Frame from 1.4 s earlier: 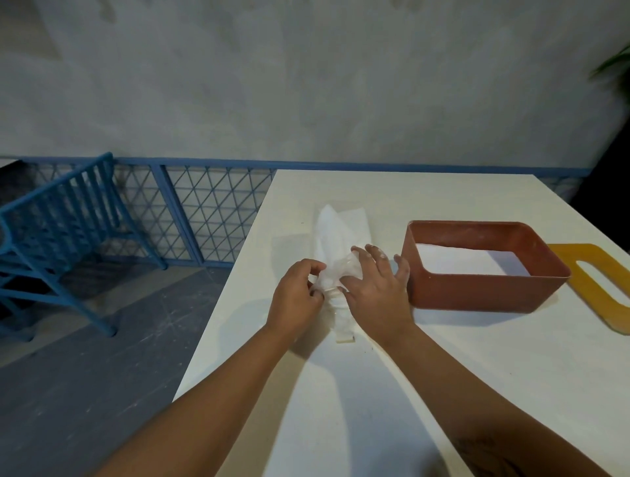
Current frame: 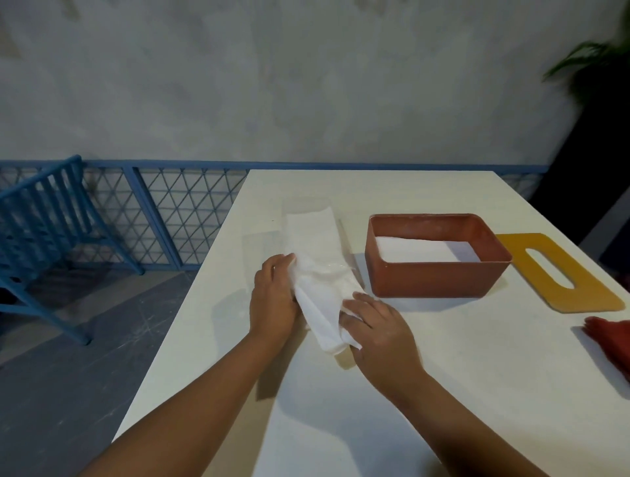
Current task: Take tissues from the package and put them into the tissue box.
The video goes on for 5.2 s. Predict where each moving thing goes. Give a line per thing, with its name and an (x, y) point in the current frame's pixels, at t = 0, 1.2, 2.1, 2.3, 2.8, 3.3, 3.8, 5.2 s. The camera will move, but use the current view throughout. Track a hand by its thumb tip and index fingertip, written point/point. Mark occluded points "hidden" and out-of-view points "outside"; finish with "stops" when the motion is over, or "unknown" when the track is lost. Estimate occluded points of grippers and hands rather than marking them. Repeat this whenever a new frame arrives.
stack of white tissues: (327, 303) (461, 353) (431, 352) (440, 349) (438, 359) (450, 332) (451, 317) (452, 221)
left hand: (300, 284)/(293, 254) (466, 359)/(463, 349) (362, 320)/(393, 304) (434, 323)/(434, 297) (415, 348)/(384, 313) (419, 328)/(408, 303) (416, 326)/(407, 303) (415, 219)/(407, 187)
right hand: (338, 340)/(341, 314) (517, 343)/(501, 326) (467, 332)/(468, 331) (441, 329)/(425, 305) (484, 367)/(471, 309) (504, 341)/(504, 289) (502, 329)/(512, 296) (498, 215)/(519, 188)

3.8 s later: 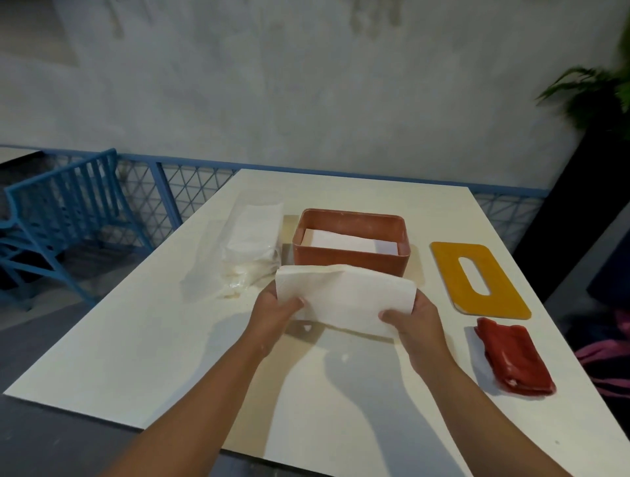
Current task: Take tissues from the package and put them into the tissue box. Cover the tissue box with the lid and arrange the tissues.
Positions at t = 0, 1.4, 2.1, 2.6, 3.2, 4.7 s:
stack of white tissues: (345, 299) (362, 214) (353, 243) (351, 245) (358, 242) (358, 241)
left hand: (304, 300)/(300, 279) (320, 210)/(314, 181) (310, 235)/(313, 221) (335, 248)/(333, 230) (339, 225)/(336, 220) (466, 250)/(433, 241)
right hand: (376, 311)/(387, 282) (396, 213)/(417, 190) (390, 237)/(387, 233) (364, 253)/(366, 234) (383, 225)/(381, 220) (496, 272)/(512, 263)

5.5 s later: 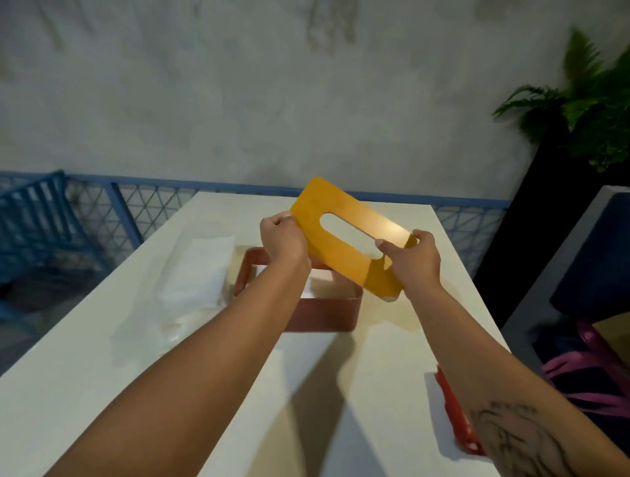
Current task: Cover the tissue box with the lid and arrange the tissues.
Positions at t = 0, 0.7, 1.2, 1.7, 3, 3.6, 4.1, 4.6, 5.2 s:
yellow slotted tissue box lid: (350, 237) (307, 263) (305, 266) (307, 270) (308, 277) (308, 280) (313, 283) stops
left hand: (283, 217)/(286, 213) (233, 252)/(247, 254) (239, 253)/(248, 247) (239, 255)/(248, 248) (278, 264)/(255, 252) stops
right hand: (380, 237)/(415, 228) (328, 244)/(357, 222) (323, 248)/(351, 228) (328, 254)/(359, 234) (317, 260)/(332, 235) (283, 283)/(273, 279) (306, 294)/(291, 290) (284, 289)/(270, 282) (292, 291)/(279, 282)

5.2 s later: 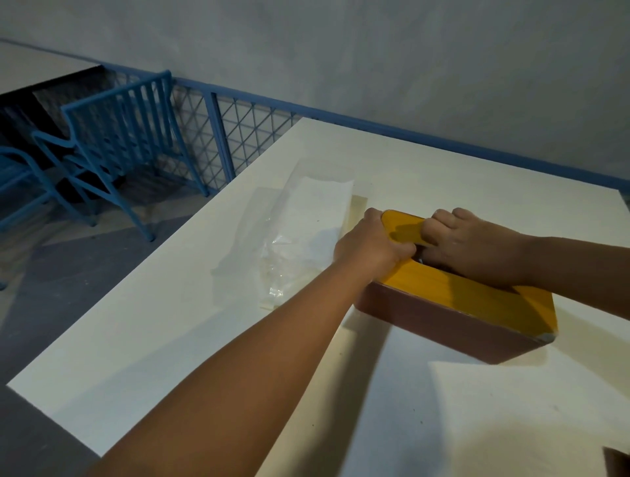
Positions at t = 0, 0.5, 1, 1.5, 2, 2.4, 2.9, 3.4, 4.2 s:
yellow slotted tissue box lid: (461, 275) (463, 282) (459, 279) (464, 268) (462, 257) (466, 261) (460, 261) (460, 275) (460, 275)
left hand: (415, 241)/(383, 212) (412, 250)/(385, 221) (421, 245)/(393, 195) (385, 214)/(391, 200) (418, 230)/(384, 203) (422, 239)/(385, 206) (419, 244)/(396, 225) stops
right hand: (426, 279)/(405, 260) (435, 289)/(418, 279) (426, 260)/(410, 259) (401, 273)/(411, 270) (403, 263)/(402, 252) (410, 258)/(406, 250) (411, 258)/(412, 263) (416, 264)/(406, 259) (415, 264)/(404, 259)

